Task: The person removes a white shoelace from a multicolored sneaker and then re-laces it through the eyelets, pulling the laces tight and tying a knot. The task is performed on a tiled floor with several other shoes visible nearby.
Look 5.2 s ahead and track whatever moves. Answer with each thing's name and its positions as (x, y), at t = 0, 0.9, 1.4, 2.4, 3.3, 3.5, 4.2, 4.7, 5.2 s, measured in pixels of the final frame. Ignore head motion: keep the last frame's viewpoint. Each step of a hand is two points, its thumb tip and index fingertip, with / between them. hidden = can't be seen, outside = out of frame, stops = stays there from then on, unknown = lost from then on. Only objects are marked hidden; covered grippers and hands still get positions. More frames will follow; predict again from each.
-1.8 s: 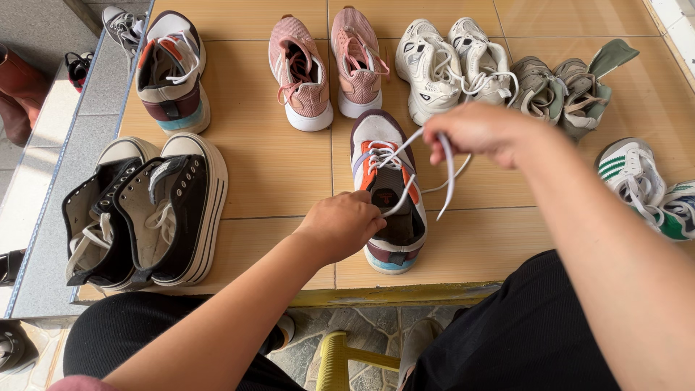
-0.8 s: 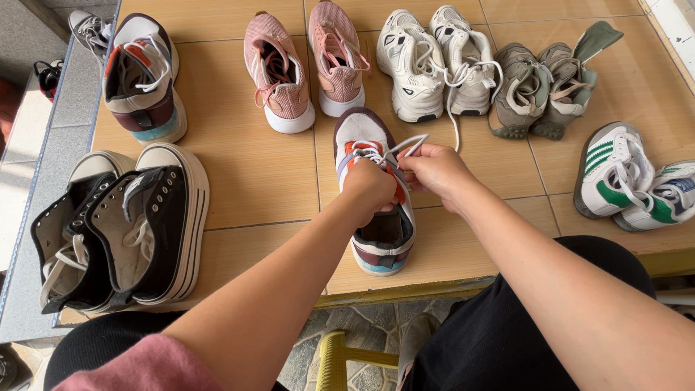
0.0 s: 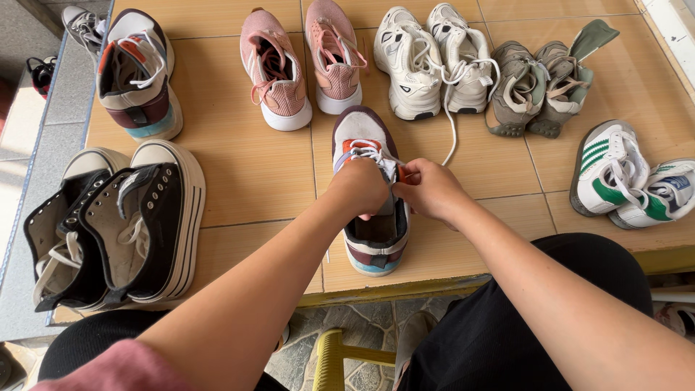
white shoelace: (372, 154) (370, 169) (377, 167) (360, 161) (357, 159) (357, 158) (357, 156) (353, 160) (354, 161)
left hand: (375, 207)/(365, 208) (361, 199)/(334, 183) (351, 191)/(336, 188) (339, 184)/(343, 189) (337, 179)/(346, 190) (338, 180)/(348, 191) (340, 171)/(340, 178) (279, 121)/(280, 124) (310, 159)/(311, 167)
right hand: (394, 192)/(399, 177) (391, 207)/(392, 201) (403, 142)/(396, 148) (358, 188)/(357, 184) (353, 186)/(357, 182) (352, 188)/(358, 176) (365, 189)/(368, 178) (360, 225)/(368, 216) (333, 202)/(338, 207)

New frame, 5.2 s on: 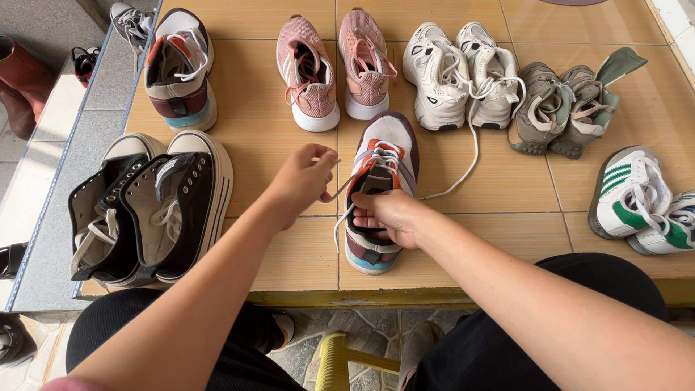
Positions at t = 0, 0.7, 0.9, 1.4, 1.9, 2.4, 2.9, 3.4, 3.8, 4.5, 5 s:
white, orange and maroon sneaker: (380, 191) (389, 191) (389, 191) (397, 194) (388, 188) stops
white shoelace: (376, 160) (388, 175) (389, 166) (397, 164) (380, 149) (383, 147) (385, 148) (383, 149) (387, 149) (376, 149) (387, 152)
left hand: (335, 154)/(334, 163) (353, 195)/(346, 198) (373, 193)/(360, 161) (404, 132)/(407, 139) (406, 176)/(399, 174) (401, 183)/(397, 178) (394, 179)/(400, 178) (394, 180)/(390, 167) (387, 175)/(386, 162) (389, 180)/(387, 159) (393, 181)/(386, 163)
right hand: (352, 199)/(355, 204) (409, 193)/(403, 201) (419, 164)/(419, 182) (415, 140)/(417, 140) (412, 178)/(405, 181) (411, 182)/(404, 181) (409, 181)/(404, 181) (403, 190)/(406, 182) (413, 184)/(403, 180) stops

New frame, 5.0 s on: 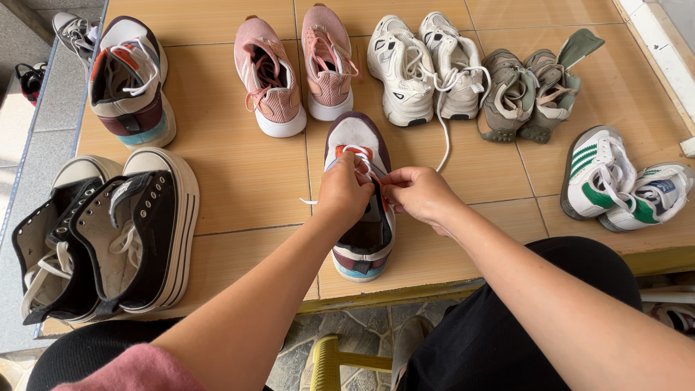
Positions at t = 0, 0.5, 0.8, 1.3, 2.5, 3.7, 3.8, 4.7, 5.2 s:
white, orange and maroon sneaker: (361, 197) (361, 197) (367, 194) (369, 198) (363, 196) (368, 208) (368, 208) (367, 218) (368, 220)
white shoelace: (361, 159) (367, 162) (369, 162) (371, 169) (362, 166) (361, 181) (360, 180) (364, 185) (362, 191)
left hand: (370, 188)/(360, 171) (369, 175)/(359, 157) (367, 189)/(338, 171) (340, 212)/(334, 213) (326, 205)/(314, 194) (347, 174)/(344, 169) (339, 168)/(338, 169) (347, 199)/(348, 191) (329, 189)/(329, 194)
right hand: (385, 188)/(379, 188) (389, 180)/(383, 184) (406, 167)/(404, 173) (413, 170)/(409, 178) (404, 194)/(431, 163) (372, 168)/(378, 166) (378, 166)/(383, 163) (367, 189)/(376, 181) (388, 186)/(392, 181)

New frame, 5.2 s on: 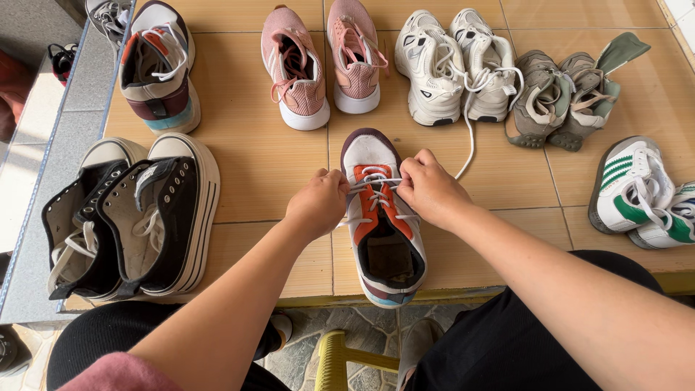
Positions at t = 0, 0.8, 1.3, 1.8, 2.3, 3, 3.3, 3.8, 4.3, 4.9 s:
white, orange and maroon sneaker: (381, 217) (383, 217) (380, 224) (381, 225) (383, 225) (383, 226) (383, 224) (384, 227) (379, 232) (383, 218)
white shoelace: (376, 188) (378, 191) (371, 199) (378, 197) (384, 183) (382, 189) (380, 191) (378, 195) (375, 203) (381, 190)
left hand: (343, 184)/(342, 188) (359, 191)/(355, 173) (350, 181)/(341, 181) (363, 200)/(353, 190) (375, 193)/(357, 185) (367, 195)/(367, 189) (350, 184)/(357, 196) (348, 183)/(349, 198) (373, 250)/(347, 187) (368, 222)/(366, 185)
right hand: (402, 185)/(408, 179) (383, 180)/(390, 172) (411, 183)/(410, 175) (390, 189)/(388, 194) (398, 181)/(395, 183) (392, 178)/(385, 186) (404, 181)/(405, 187) (405, 185)/(405, 190) (378, 253)/(393, 199) (399, 218)/(384, 197)

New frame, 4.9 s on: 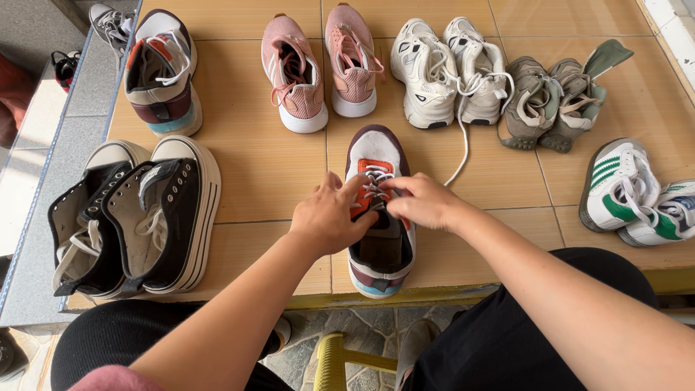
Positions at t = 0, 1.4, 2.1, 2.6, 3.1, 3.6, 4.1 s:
white, orange and maroon sneaker: (379, 211) (379, 213) (372, 208) (369, 204) (369, 205) (365, 207) (370, 210)
white shoelace: (377, 185) (389, 181) (367, 176) (368, 177) (366, 173) (362, 180) (371, 184)
left hand: (365, 214)/(363, 179) (368, 202)/(367, 191) (364, 193)/(340, 167) (336, 206)/(338, 175) (358, 189)/(353, 188) (335, 181)/(333, 181) (362, 210)/(346, 199)
right hand: (394, 211)/(380, 192) (397, 184)/(388, 188) (380, 196)/(383, 170) (395, 205)/(391, 179) (370, 196)/(374, 190) (399, 177)/(395, 184) (386, 172)/(381, 188)

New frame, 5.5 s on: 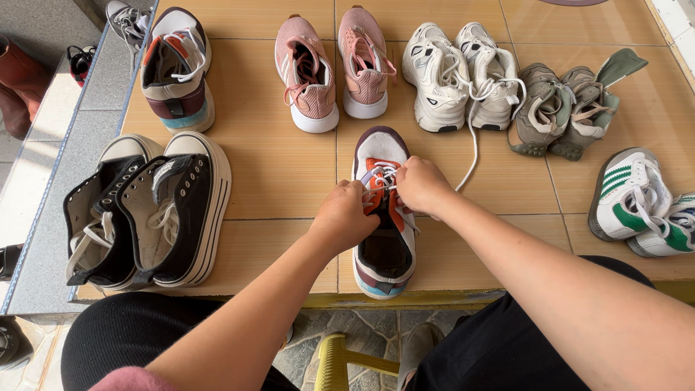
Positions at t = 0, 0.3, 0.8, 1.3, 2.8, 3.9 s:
white, orange and maroon sneaker: (383, 212) (383, 205) (385, 205) (387, 205) (381, 224) (365, 209)
white shoelace: (382, 177) (381, 171) (379, 174) (380, 175) (378, 199) (371, 155)
left hand: (372, 219)/(360, 199) (374, 217)/(363, 198) (374, 214)/(361, 194) (383, 183)/(367, 187) (369, 230)/(358, 232) (357, 96)/(367, 104)
right hand: (400, 169)/(401, 175) (401, 160)/(402, 161) (396, 171)/(387, 179) (392, 193)/(392, 184) (402, 227)/(405, 219) (386, 140)/(379, 127)

